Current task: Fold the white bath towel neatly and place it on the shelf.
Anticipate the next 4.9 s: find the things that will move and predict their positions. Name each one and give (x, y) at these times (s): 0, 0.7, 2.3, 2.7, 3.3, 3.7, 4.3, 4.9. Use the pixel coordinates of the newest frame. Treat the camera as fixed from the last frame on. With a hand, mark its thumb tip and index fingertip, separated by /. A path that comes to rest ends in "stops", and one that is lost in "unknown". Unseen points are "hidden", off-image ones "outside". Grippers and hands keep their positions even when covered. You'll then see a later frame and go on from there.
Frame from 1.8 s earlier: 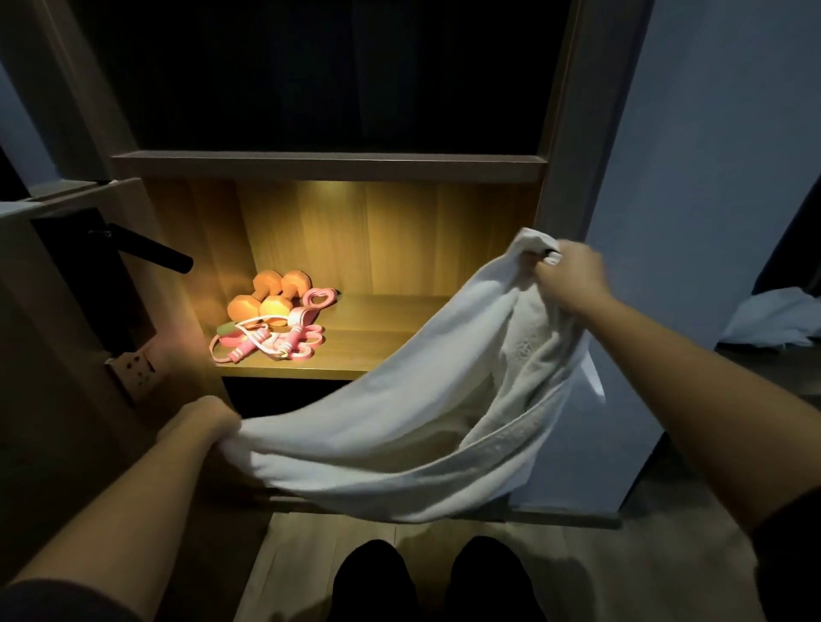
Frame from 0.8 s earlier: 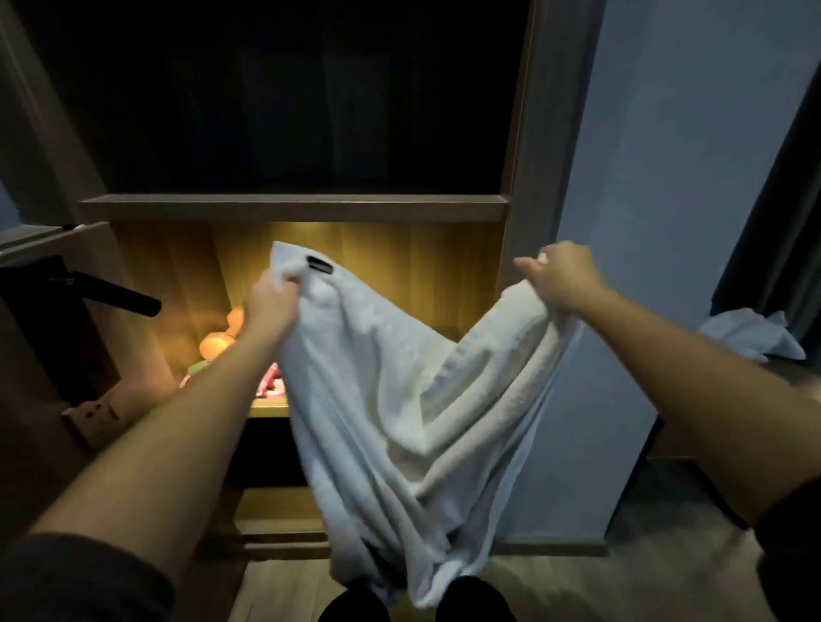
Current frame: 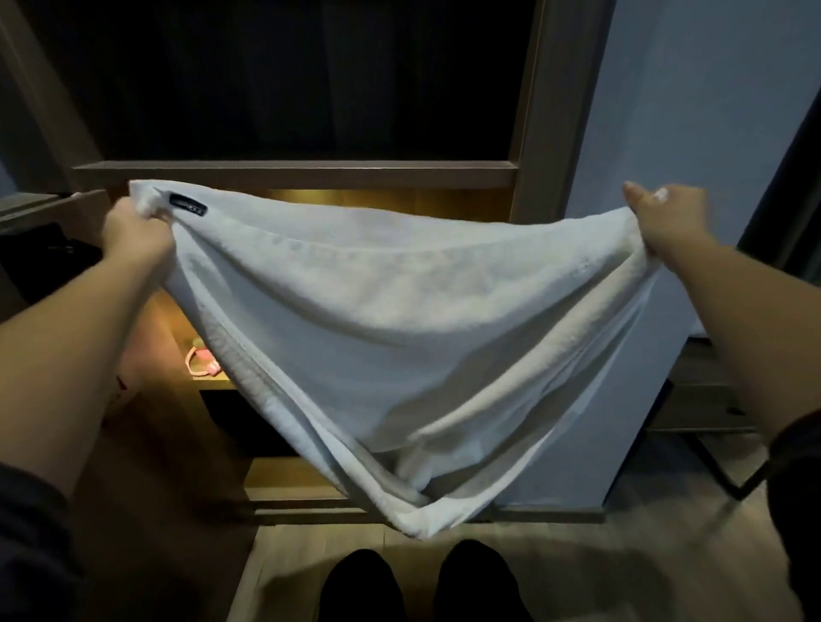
white bath towel: (400, 346) (378, 368) (405, 463) (406, 497) (403, 479) (422, 405) (451, 391) (433, 384)
left hand: (154, 215)/(146, 219) (378, 140)/(395, 158) unknown
right hand: (626, 186)/(640, 223) (420, 217)/(419, 215) (621, 161)/(619, 176) (622, 175)/(629, 196) (552, 186)/(544, 187) (506, 115)/(515, 136) (507, 121)/(516, 144) (446, 277)/(444, 263)

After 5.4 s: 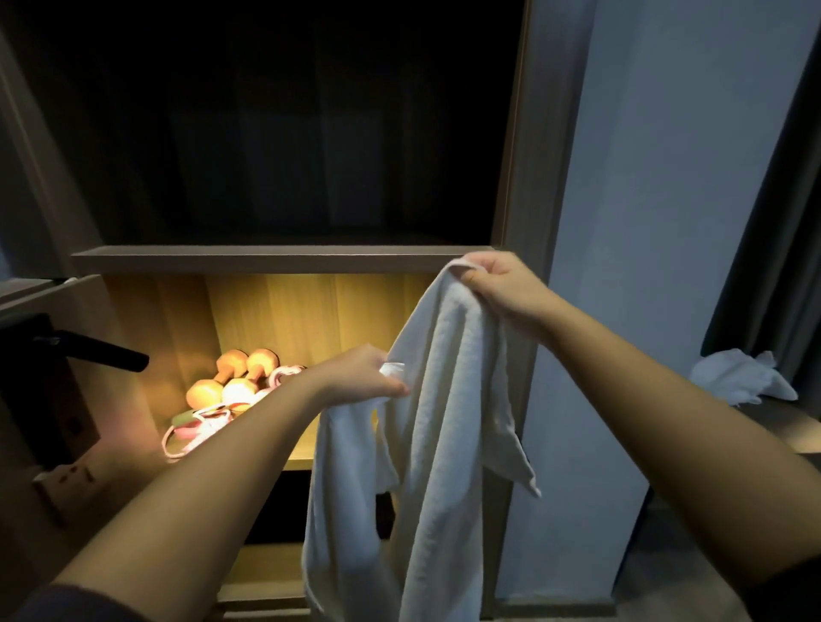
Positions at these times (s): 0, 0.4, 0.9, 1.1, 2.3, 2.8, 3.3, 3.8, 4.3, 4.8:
white bath towel: (423, 462) (424, 468) (379, 488) (379, 479) (396, 425) (395, 447) (382, 441) (411, 446) (417, 512) (429, 490)
left hand: (408, 389)/(398, 394) (389, 328)/(384, 342) (378, 338)/(357, 349) (383, 309)/(363, 323) (349, 261)/(355, 277) (362, 270)/(370, 282) (377, 276)/(375, 287) (382, 418)/(386, 400) (347, 362)/(379, 366) (256, 457)/(265, 456)
right hand: (457, 272)/(448, 290) (458, 358)/(454, 330) (413, 319)/(398, 332) (379, 324)/(390, 338) (384, 263)/(375, 274) (372, 273)/(377, 279) (371, 304)/(372, 310) (431, 240)/(424, 249) (389, 408)/(407, 389) (447, 316)/(451, 318)

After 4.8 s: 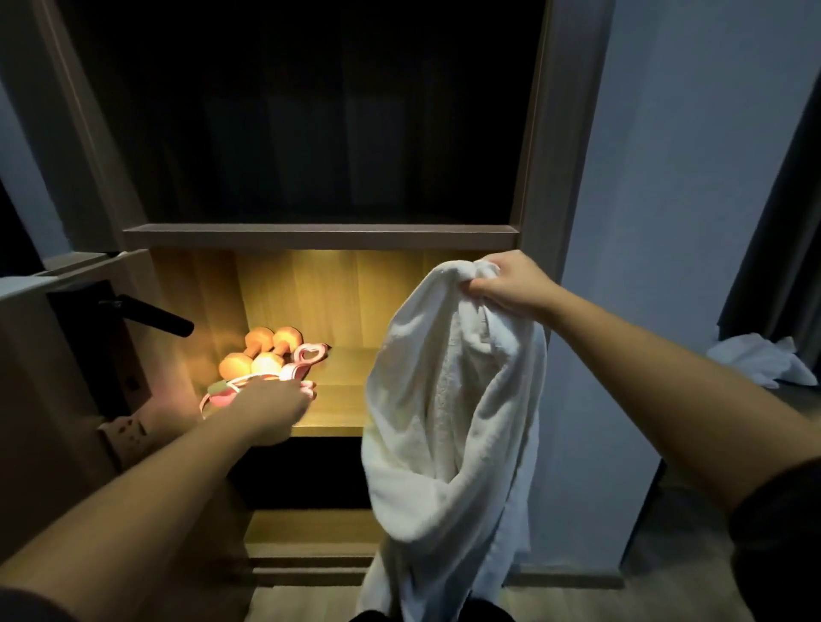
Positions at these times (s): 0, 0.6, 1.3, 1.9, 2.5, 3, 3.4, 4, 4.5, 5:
white bath towel: (449, 442) (490, 396) (436, 428) (417, 433) (393, 414) (375, 423) (385, 417) (405, 415) (396, 416) (398, 433)
left hand: (292, 412)/(299, 412) (415, 480)/(409, 453) (242, 306)/(245, 304) (219, 335)/(220, 335) (165, 320)/(162, 321) (151, 297)/(155, 297) (176, 321)/(180, 321) (212, 325)/(202, 320) (194, 302)/(201, 297) (224, 264)/(237, 263)
right hand: (468, 286)/(471, 288) (514, 222)/(521, 230) (607, 257)/(605, 279) (598, 260)/(594, 282) (574, 289)/(562, 295) (570, 327)/(572, 324) (591, 287)/(593, 291) (612, 292)/(615, 296) (591, 288)/(591, 293) (538, 239)/(535, 243)

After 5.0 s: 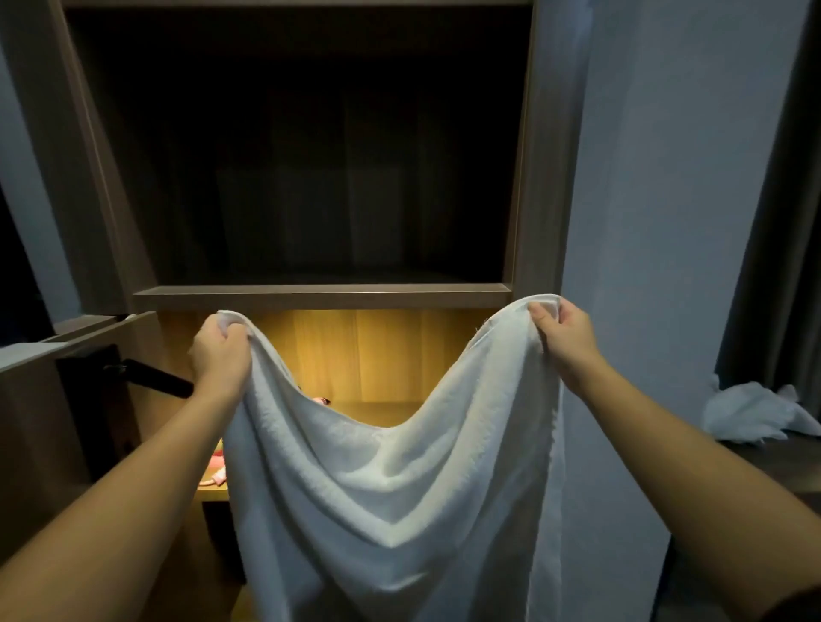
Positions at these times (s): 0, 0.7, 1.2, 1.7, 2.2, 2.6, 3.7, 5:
white bath towel: (398, 500) outside outside outside outside outside outside outside
left hand: (229, 329)/(241, 328) (335, 437)/(336, 454) (413, 599)/(422, 596) (381, 586)/(395, 572) (340, 583)/(342, 593) (419, 608)/(414, 575) outside/(452, 596) outside
right hand: (529, 301)/(526, 305) (474, 416)/(458, 435) (426, 618)/(418, 620) (423, 597)/(415, 607) outside outside outside outside

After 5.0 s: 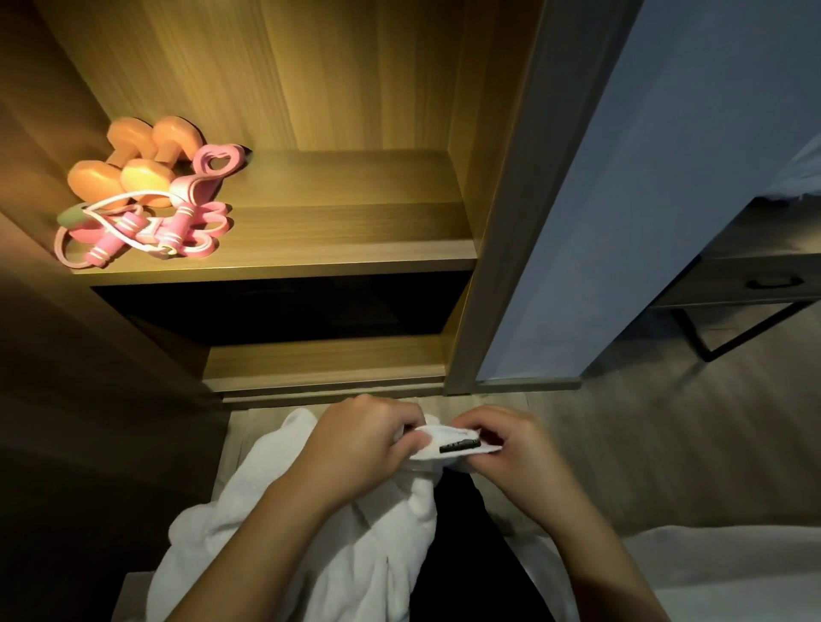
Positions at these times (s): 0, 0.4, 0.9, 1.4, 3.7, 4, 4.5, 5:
white bath towel: (344, 539) (338, 539) (336, 537) (332, 532) (353, 192) (332, 176) (349, 226) (309, 251)
left hand: (428, 429)/(425, 428) (400, 422)/(406, 436) (404, 420)/(416, 424) (395, 404)/(402, 415) outside outside outside unknown
right hand: (453, 449)/(444, 432) (455, 429)/(449, 430) (439, 413)/(435, 430) (438, 386)/(429, 396) outside outside outside unknown

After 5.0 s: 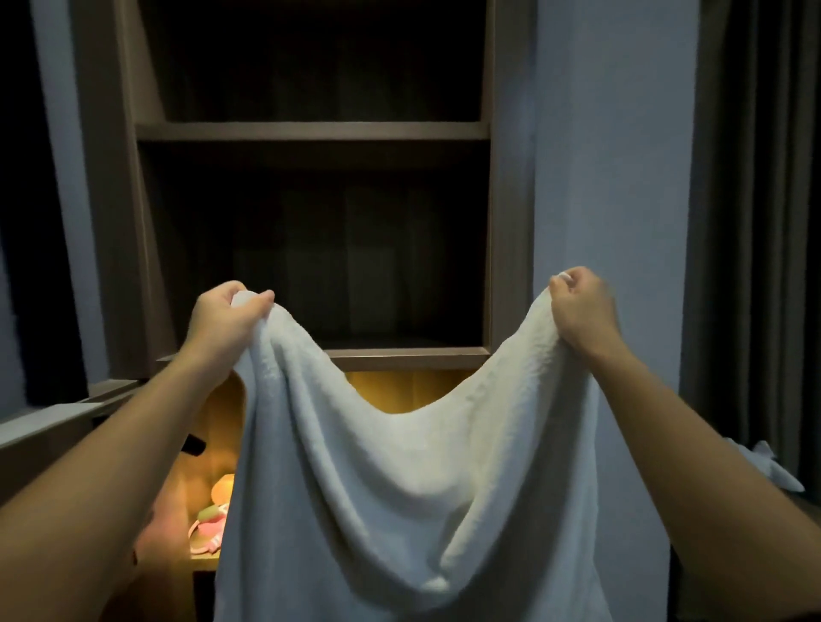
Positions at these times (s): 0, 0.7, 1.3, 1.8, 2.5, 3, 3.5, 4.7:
white bath towel: (410, 494) outside outside outside outside outside outside outside
left hand: (275, 291)/(266, 315) (218, 496)/(209, 509) outside outside outside outside outside outside
right hand: (557, 277)/(553, 286) (603, 462)/(609, 466) outside outside outside outside outside outside

